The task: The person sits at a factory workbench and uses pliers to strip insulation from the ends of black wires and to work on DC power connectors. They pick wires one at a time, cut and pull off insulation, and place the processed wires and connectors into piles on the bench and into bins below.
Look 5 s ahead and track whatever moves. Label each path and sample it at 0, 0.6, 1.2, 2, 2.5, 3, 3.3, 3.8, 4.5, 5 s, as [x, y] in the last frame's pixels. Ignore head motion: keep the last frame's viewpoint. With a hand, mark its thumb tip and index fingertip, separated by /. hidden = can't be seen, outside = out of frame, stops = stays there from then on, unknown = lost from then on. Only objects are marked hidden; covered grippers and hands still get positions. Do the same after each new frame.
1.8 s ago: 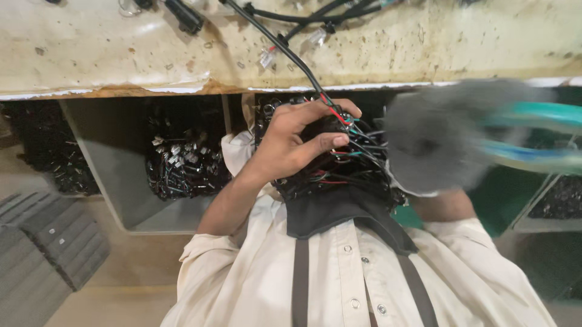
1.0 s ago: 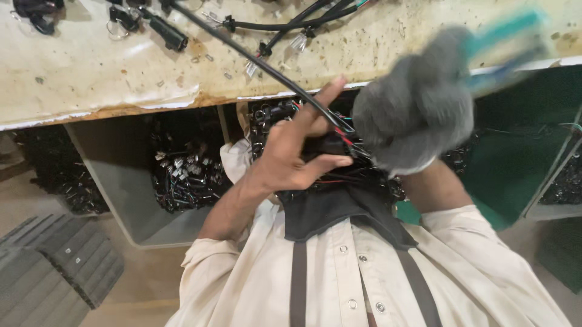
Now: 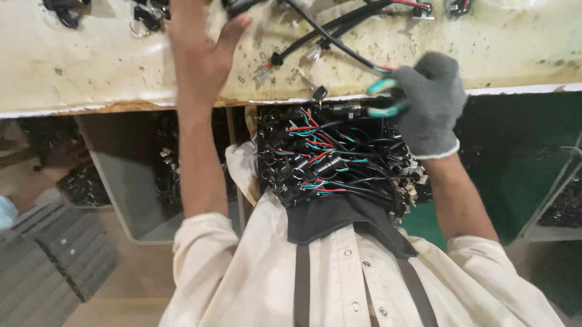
teal-handled pliers: [389, 98] [432, 48] [473, 46] [501, 128] [398, 76] [389, 73] [454, 71] [390, 141] [368, 159] [487, 143]
black key switch barrel: hidden [323, 123] [328, 130] [333, 160] [308, 146] hidden hidden hidden hidden hidden
black cable with red and green leads: [332, 39] [350, 38] [357, 44] [275, 134] hidden hidden hidden hidden hidden hidden
black key switch barrel: hidden hidden hidden hidden hidden outside [313, 108] [330, 128] [324, 146] [327, 156]
black cable with red and green leads: hidden hidden hidden hidden [303, 24] [356, 35] [386, 57] [316, 51] [303, 67] [308, 83]
right hand: [396, 75]/[402, 69] [410, 56]/[430, 40] [414, 59]/[428, 59] [365, 119]/[378, 108] [395, 63]/[408, 47] [384, 79]/[397, 54] [398, 95]/[414, 84] [360, 122]/[372, 116] [357, 148]/[366, 124] [364, 132]/[373, 116]

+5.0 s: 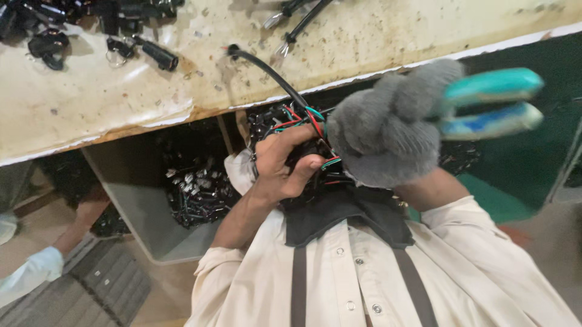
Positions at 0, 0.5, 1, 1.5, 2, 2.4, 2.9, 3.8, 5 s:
teal-handled pliers: [464, 107] outside [356, 46] [367, 24] [333, 114] [328, 131] [348, 122] outside [482, 9]
black cable with red and green leads: [277, 80] [337, 107] hidden hidden hidden hidden hidden hidden hidden
black key switch barrel: [160, 55] [160, 55] [156, 50] [215, 83] [295, 101] [302, 101] [306, 102] [324, 132] hidden
black cable with red and green leads: hidden hidden [313, 30] [303, 15] [265, 20] [278, 24] [275, 25] [369, 74] hidden
left hand: [325, 160]/[320, 124] [258, 112]/[236, 77] [169, 60]/[135, 32] [235, 83]/[222, 52] [309, 96]/[314, 74] [315, 94]/[324, 80] [317, 98]/[320, 85] [336, 144]/[341, 78] [182, 24]/outside
right hand: [338, 119]/[344, 101] outside [366, 46]/[365, 14] [359, 32]/[368, 1] [321, 96]/[317, 74] [328, 107]/[321, 96] [332, 97]/[329, 100] outside outside

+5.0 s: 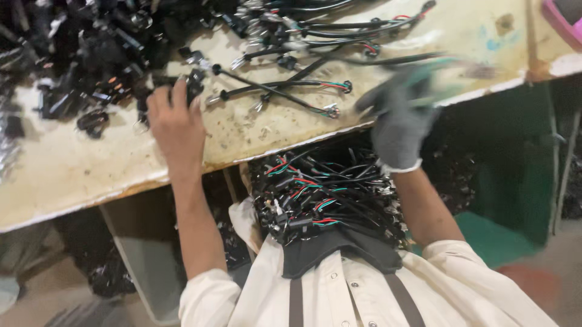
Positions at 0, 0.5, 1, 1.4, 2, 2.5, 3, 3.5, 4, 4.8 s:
teal-handled pliers: [427, 84] [399, 91] [403, 84] [325, 200] [334, 128] [354, 188] [467, 154] [330, 116] [327, 135] [330, 161]
black key switch barrel: [186, 89] [200, 131] [299, 163] [300, 166] [303, 163] [308, 166] [299, 170] [277, 182] hidden hidden
black cable with red and green leads: [382, 61] [343, 77] [345, 71] [291, 119] [272, 94] [278, 114] [267, 116] [305, 154] hidden hidden
black key switch barrel: hidden hidden hidden hidden hidden hidden hidden hidden [226, 16] [297, 152]
black cable with red and green leads: [273, 91] [273, 91] [273, 91] [273, 91] [273, 91] [273, 91] [273, 91] [260, 96] [273, 94] [246, 130]
left hand: [198, 102]/[180, 82] [208, 142]/[195, 116] [298, 170]/[305, 152] [312, 166]/[313, 150] [317, 164]/[313, 138] [315, 168]/[322, 157] [305, 179]/[308, 163] [307, 203]/[318, 164] [230, 22]/outside [307, 156]/[309, 141]
right hand: [398, 78]/[403, 74] [405, 91]/[412, 78] [382, 87]/[395, 69] [328, 186]/[315, 176] [324, 140]/[322, 123] [341, 189]/[332, 171] [371, 165]/[374, 153] [326, 115]/[317, 101] [345, 126]/[335, 116] [310, 152]/[308, 144]

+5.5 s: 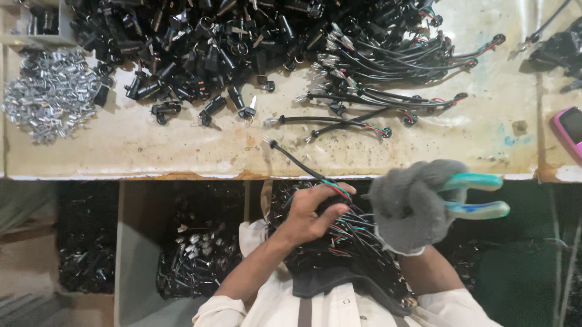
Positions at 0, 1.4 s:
teal-handled pliers: [455, 196] [379, 150]
black key switch barrel: [332, 202] [314, 211]
black cable with red and green leads: [305, 168] [357, 208]
black cable with red and green leads: [329, 120] [349, 117]
left hand: [346, 209]/[347, 191] [251, 112]/[259, 95]
right hand: [405, 184]/[407, 191] [381, 154]/[389, 140]

